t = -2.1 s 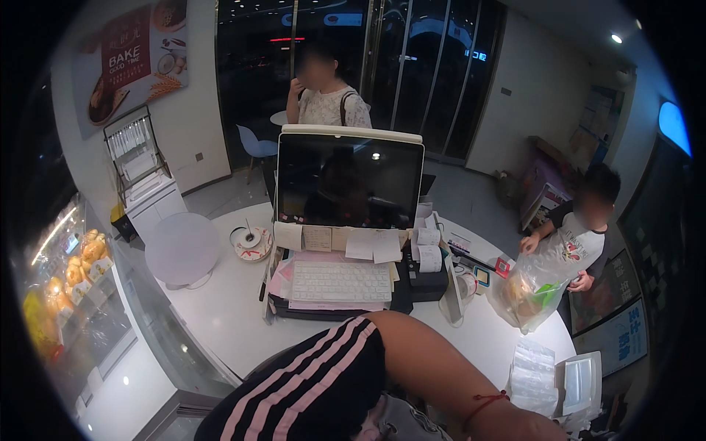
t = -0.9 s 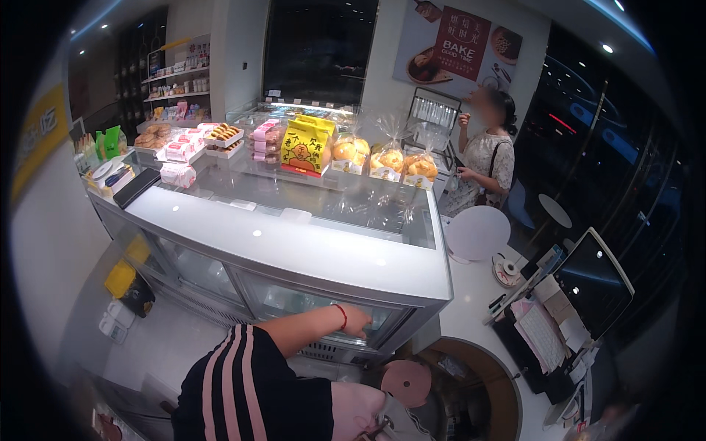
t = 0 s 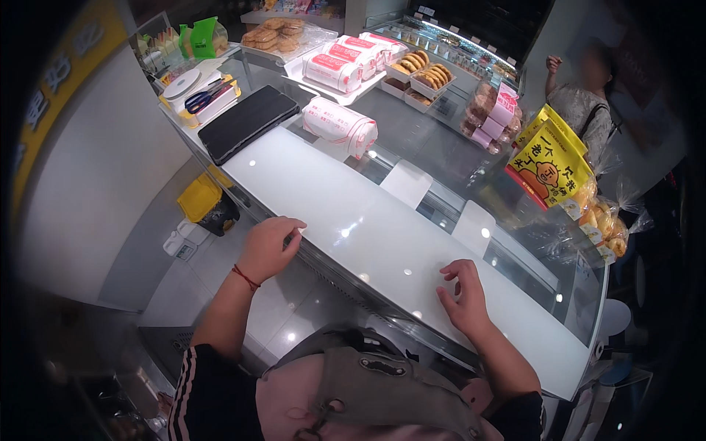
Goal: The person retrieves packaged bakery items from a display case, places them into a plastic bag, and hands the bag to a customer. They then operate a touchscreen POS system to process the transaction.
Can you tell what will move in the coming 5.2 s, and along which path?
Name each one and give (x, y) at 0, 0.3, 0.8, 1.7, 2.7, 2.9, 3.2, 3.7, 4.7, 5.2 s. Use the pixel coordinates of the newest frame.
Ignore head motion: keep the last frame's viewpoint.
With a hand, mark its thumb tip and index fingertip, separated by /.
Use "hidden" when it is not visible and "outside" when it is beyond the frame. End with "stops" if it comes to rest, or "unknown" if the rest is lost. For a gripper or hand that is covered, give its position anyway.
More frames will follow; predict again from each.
white and red paper-wrapped pastry roll: (350, 58) (350, 58) (350, 58) (350, 58) (348, 61) (351, 66) (347, 65) (351, 67) (283, 70) (237, 78)
left hand: (298, 237)/(301, 228) (284, 155)/(286, 130) (305, 89)/(304, 90) (318, 81)/(334, 60) (307, 86)/(319, 69) (306, 84)/(316, 69) (323, 64)/(325, 58) (334, 64)/(347, 51) (308, 26)/(326, 29) (220, 67)/(248, 51)
right hand: (442, 288)/(445, 273) (401, 183)/(414, 169) (356, 153)/(385, 137) (350, 147)/(383, 135) (357, 73)/(363, 54) (360, 81)/(364, 57) (353, 70)/(364, 66) (354, 67)/(366, 59) (349, 24)/(352, 17) (232, 71)/(223, 48)

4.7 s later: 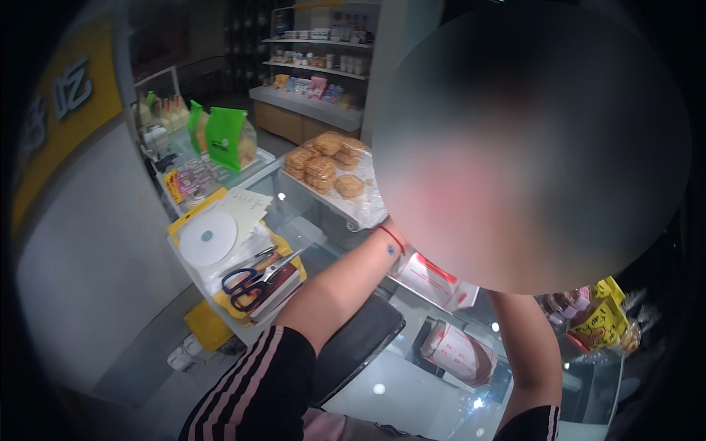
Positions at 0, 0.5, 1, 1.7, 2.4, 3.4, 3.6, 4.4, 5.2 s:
white and red paper-wrapped pastry roll: (458, 353) (458, 353) (458, 353) (458, 353) (458, 353) (455, 290) (434, 263) (412, 267) (412, 257)
white and red paper-wrapped pastry roll: (430, 279) hidden hidden (415, 265) (429, 228) (435, 229) stops
white and red paper-wrapped pastry roll: (382, 274) (331, 308) (331, 353) (262, 330) (264, 303) (282, 295) (328, 270) (407, 210) (337, 247)
left hand: (391, 178)/(406, 178) (281, 257)/(331, 236) (263, 338)/(322, 304) (232, 322)/(282, 280) (230, 291)/(288, 256) (256, 272)/(314, 247) (292, 247)/(347, 227) (373, 186)/(400, 182) (297, 235)/(330, 222)
right hand: (477, 215)/(481, 202) (363, 337)/(345, 297) (356, 402)/(348, 378) (411, 281)/(426, 249) (428, 242)/(447, 221) (468, 291)/(451, 283) (443, 250)/(429, 251) (421, 282)/(429, 248) (420, 268)/(424, 236)

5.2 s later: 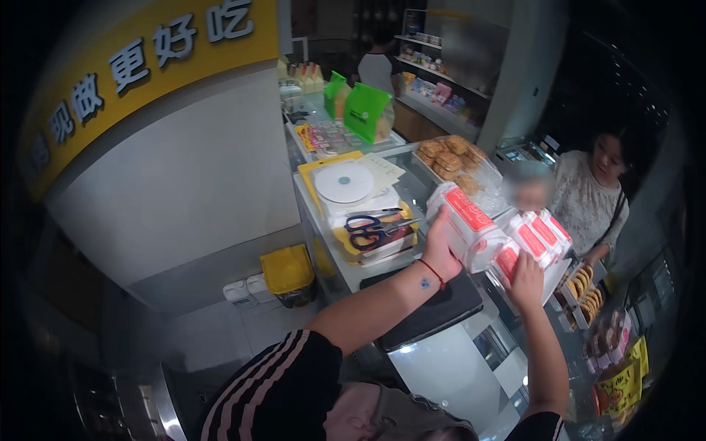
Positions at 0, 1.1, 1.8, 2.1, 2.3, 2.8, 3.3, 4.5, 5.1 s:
white and red paper-wrapped pastry roll: (467, 225) (105, 399) (137, 345) (247, 280) (391, 269) (464, 325) (463, 344) (455, 340) (458, 340)
left hand: (442, 204)/(466, 204) (103, 424)/(87, 393) (117, 355)/(116, 326) (216, 281)/(246, 248) (361, 253)/(400, 241) (451, 299)/(485, 312) (453, 321)/(479, 334) (451, 318)/(473, 327) (450, 319)/(476, 329)
right hand: (510, 277)/(524, 250) (477, 264)/(479, 252) (449, 329)/(449, 314) (446, 359)/(448, 344) (464, 382)/(466, 371) (475, 393)/(477, 391) (473, 393)/(476, 388) unknown

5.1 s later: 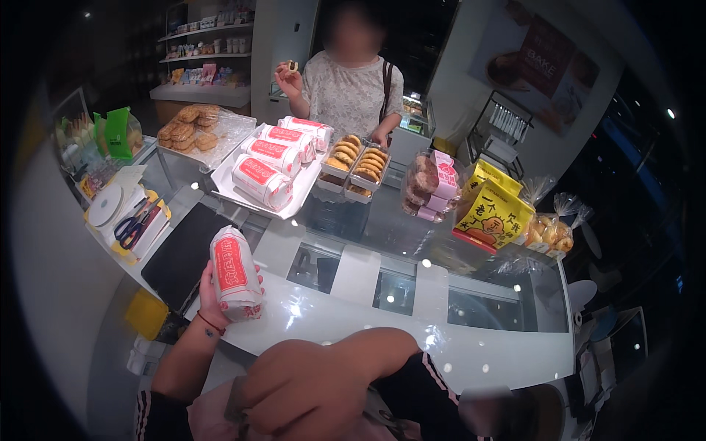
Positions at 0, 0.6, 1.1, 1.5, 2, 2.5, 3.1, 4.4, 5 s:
white and red paper-wrapped pastry roll: (235, 272) (239, 272) (240, 275) (245, 276) (243, 276) (252, 272) (253, 275) (207, 181) (220, 179)
left hand: (211, 259)/(246, 253) (214, 259)/(248, 253) (217, 260)/(251, 255) (220, 260)/(253, 256) (218, 259)/(253, 255) (220, 258)/(256, 257) (222, 262)/(255, 259) (184, 175)/(210, 162) (193, 169)/(222, 163)
right hand: outside (292, 438)/outside (230, 363)/(193, 356) outside outside unknown

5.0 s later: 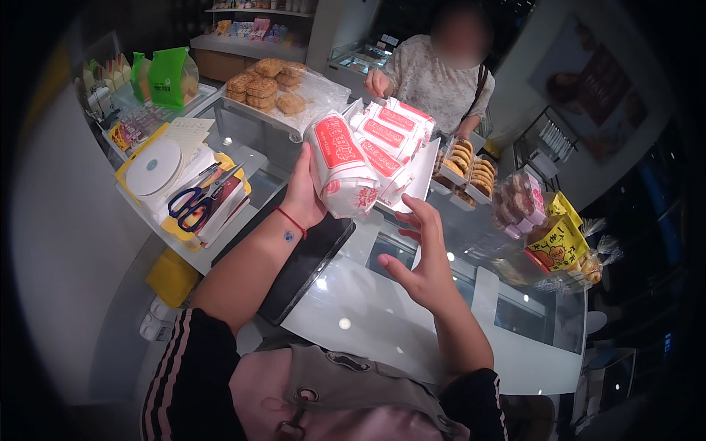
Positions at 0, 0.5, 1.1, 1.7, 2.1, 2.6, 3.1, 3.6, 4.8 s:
white and red paper-wrapped pastry roll: (343, 163) (409, 178) (404, 190) (379, 207) (396, 229) (389, 213) (389, 208) (398, 149) (421, 82)
left hand: (309, 144)/(344, 142) (350, 172)/(360, 155) (356, 184)/(362, 164) (362, 186)/(378, 187) (409, 258)/(417, 227) (348, 187)/(374, 199) (350, 180)/(376, 188) (377, 114)/(392, 132) (368, 175)/(378, 148)
right hand: (383, 259)/(407, 201) (447, 208)/(435, 178) (453, 218)/(439, 183) (411, 256)/(416, 206) (422, 262)/(420, 211) (422, 244)/(452, 188) (408, 229)/(452, 182) (454, 209)/(470, 182) (480, 343)/(491, 337)

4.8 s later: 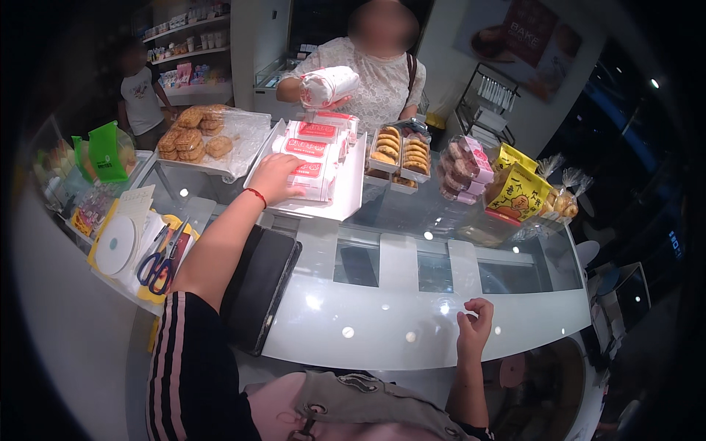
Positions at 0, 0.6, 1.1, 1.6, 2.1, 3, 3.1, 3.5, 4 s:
left hand: (300, 192)/(302, 163) (360, 285)/(366, 261) (380, 335)/(378, 314) (374, 332)/(378, 308) (362, 323)/(375, 297) (476, 313)/(483, 301) (490, 313)/(497, 301) (532, 323)/(540, 310) (571, 320)/(583, 307)
right hand: (460, 314)/(469, 305) (482, 342)/(488, 331) (484, 343)/(490, 327) (483, 344)/(501, 325) (487, 377)/(502, 361) outside outside outside outside

